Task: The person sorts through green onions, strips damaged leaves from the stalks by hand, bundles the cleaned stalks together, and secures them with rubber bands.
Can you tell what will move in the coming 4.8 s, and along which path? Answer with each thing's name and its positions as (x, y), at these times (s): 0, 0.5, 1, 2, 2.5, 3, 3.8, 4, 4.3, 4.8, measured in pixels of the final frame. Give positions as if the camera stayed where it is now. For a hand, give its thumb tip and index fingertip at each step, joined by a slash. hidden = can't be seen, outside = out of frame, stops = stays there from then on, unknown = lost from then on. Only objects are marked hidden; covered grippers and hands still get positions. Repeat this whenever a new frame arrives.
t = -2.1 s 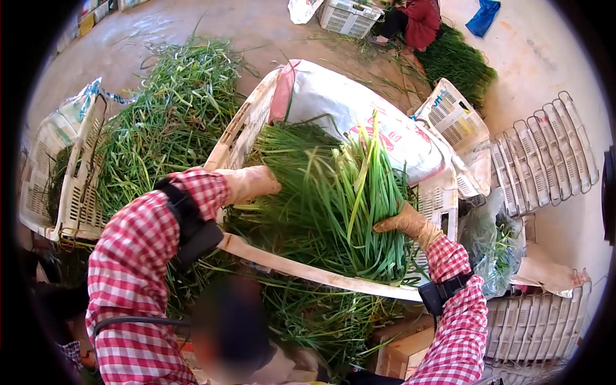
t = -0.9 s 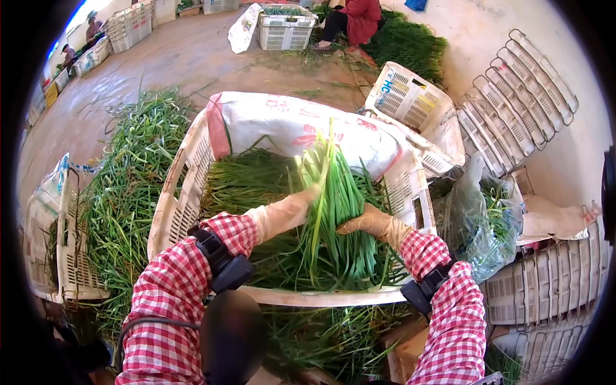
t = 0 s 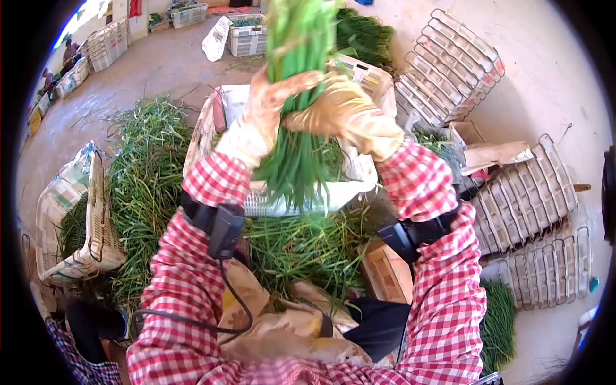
large bunch of green onions: (298, 101) (296, 226) (288, 248) (334, 220) (350, 221) (382, 209) (301, 216) (293, 228) (296, 226) (253, 234)
left hand: (285, 70)/(307, 60) (249, 162)/(272, 152) (246, 204)/(258, 196) (256, 251)/(265, 252) (257, 252)/(262, 253) (259, 251)/(264, 251) (280, 237)/(314, 236) (277, 233)/(305, 233) (290, 240)/(307, 240) (227, 294)/(236, 266)
right hand: (290, 117)/(304, 100) (358, 190)/(334, 198) (307, 318)/(307, 281) (364, 182)/(364, 180) (394, 183)/(397, 185) (428, 156)/(429, 159) (339, 263)/(334, 237) (318, 287)/(311, 262) (310, 310)/(308, 282) (347, 261)/(338, 256)

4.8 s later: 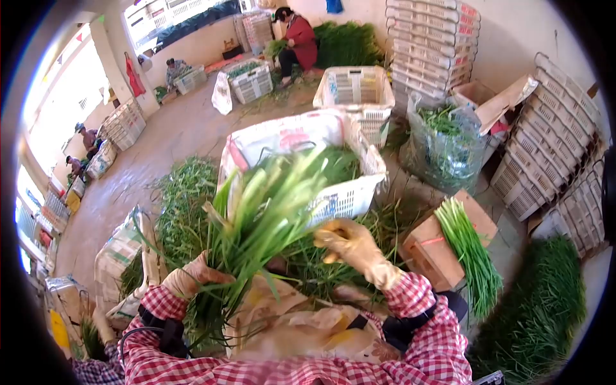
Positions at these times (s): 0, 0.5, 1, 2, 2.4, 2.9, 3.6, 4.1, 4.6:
small bunch of green onions: hidden hidden hidden hidden hidden hidden hidden (351, 222) (333, 246)
right hand: (322, 235)/(321, 236) (301, 284)/(303, 281) (335, 266)/(334, 274) (378, 212)/(377, 211) (319, 293)/(327, 283) (325, 308)/(327, 299) (345, 247)/(346, 251) (382, 172)/(380, 172) (287, 226)/(290, 225)

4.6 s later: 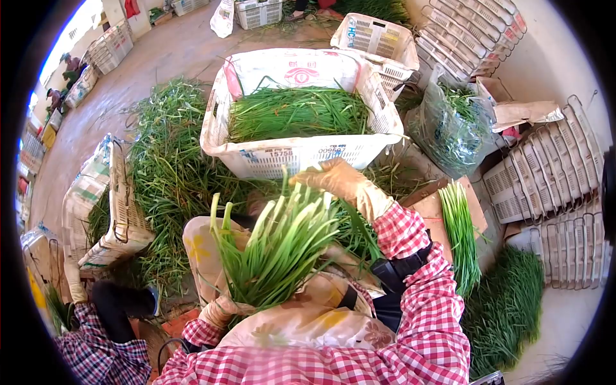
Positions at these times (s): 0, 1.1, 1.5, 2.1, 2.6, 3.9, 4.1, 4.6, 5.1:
large bunch of green onions: hidden hidden hidden (267, 255) (266, 258) (270, 254) (277, 260) (288, 267) (276, 253)
small bunch of green onions: (354, 214) (339, 239) (344, 231) (337, 243) (355, 252) (374, 154) (349, 234) (353, 209) (417, 185)
right hand: (302, 180)/(302, 178) (304, 193)/(305, 201) (344, 162)/(333, 171) (301, 212)/(303, 211) (310, 227)/(316, 229) (341, 167)/(340, 154) (283, 239)/(281, 214) (300, 232)/(300, 227) (363, 157)/(366, 148)

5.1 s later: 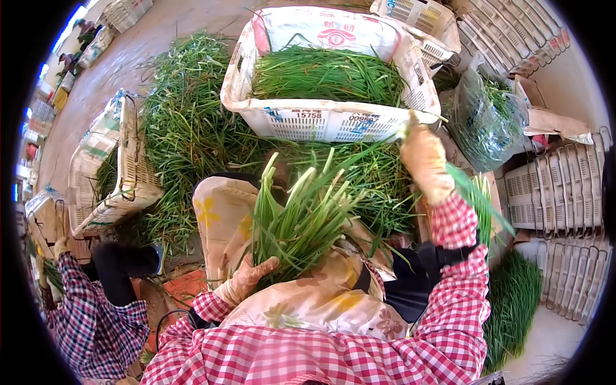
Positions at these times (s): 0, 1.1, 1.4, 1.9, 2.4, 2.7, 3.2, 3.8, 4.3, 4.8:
large bunch of green onions: (296, 226) (307, 236) (303, 242) (317, 236) (312, 255) (312, 253) (303, 236) (303, 238) (298, 241) (287, 233)
small bunch of green onions: (454, 175) (378, 231) (361, 239) (381, 216) (382, 199) (386, 200) (431, 158) (381, 207) (395, 200) (378, 214)
left hand: (276, 260)/(283, 247) (285, 274)/(293, 258) (287, 272)/(296, 260) (287, 273)/(299, 264) (290, 277)/(298, 255) (291, 278)/(300, 259) (280, 275)/(288, 264) (281, 276)/(288, 267) (272, 278)/(280, 260) (251, 271)/(255, 254)
right hand: (403, 134)/(407, 124) (322, 205)/(317, 189) (309, 216)/(301, 206) (330, 184)/(323, 177) (312, 231)/(315, 220) (313, 230)/(312, 221) (383, 144)/(381, 136) (325, 175)/(324, 154) (371, 132)/(370, 130) (341, 160)/(333, 162)

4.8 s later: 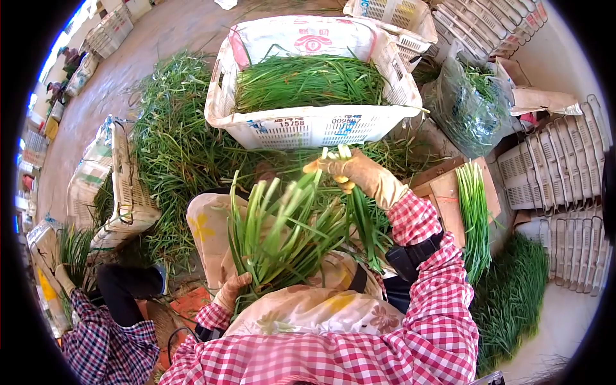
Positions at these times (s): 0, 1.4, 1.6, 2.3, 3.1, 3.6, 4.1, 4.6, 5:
large bunch of green onions: (281, 241) (288, 245) (285, 242) (270, 246) (274, 241) (261, 236) (258, 241) (252, 244) (247, 245)
small bunch of green onions: (364, 212) (387, 171) (401, 162) (351, 185) (357, 205) (428, 91) (320, 218) (419, 110) (321, 234)
left hand: (250, 281)/(252, 264) (256, 283)/(258, 264) (255, 282)/(257, 262) (253, 284)/(252, 260) (253, 281)/(253, 260) (242, 272)/(244, 252) (248, 271)/(252, 247) (233, 273)/(240, 248) (241, 275)/(250, 247)
right hand: (321, 163)/(314, 166) (328, 171)/(329, 169) (358, 146)/(359, 144) (302, 206)/(296, 194) (309, 155)/(316, 163) (449, 73)/(445, 60) (284, 156)/(282, 163) (443, 85)/(436, 77) (279, 187)/(284, 194)

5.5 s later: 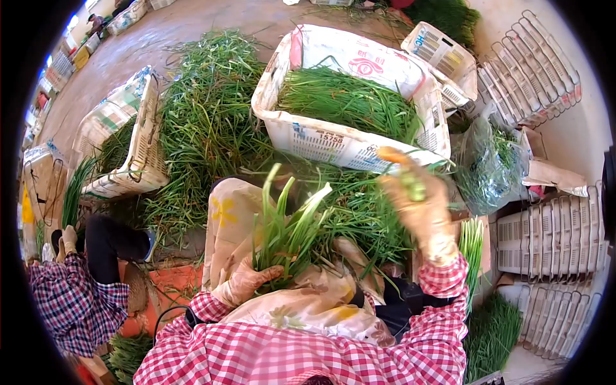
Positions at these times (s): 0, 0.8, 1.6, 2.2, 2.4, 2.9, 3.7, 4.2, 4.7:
large bunch of green onions: (286, 236) (308, 253) (281, 242) (287, 245) (281, 244) (290, 244) (299, 245) (305, 249) (305, 254)
small bunch of green onions: (402, 207) (381, 266) (449, 191) (336, 248) (340, 251) (437, 174) (390, 221) (378, 211) (356, 234)
left hand: (282, 269)/(288, 254) (293, 281)/(299, 268) (274, 271)/(279, 249) (284, 274)/(293, 259) (275, 265)/(289, 262) (282, 267)/(297, 260) (287, 271)/(301, 262) (290, 274)/(305, 271) (289, 279)/(302, 273)
right hand: (390, 182)/(390, 158) (337, 245)/(348, 243) (413, 152)/(420, 151) (297, 213)/(293, 206) (319, 215)/(314, 212) (459, 146)/(461, 137) (352, 177)/(354, 177) (368, 154)/(362, 157) (320, 197)/(312, 191)

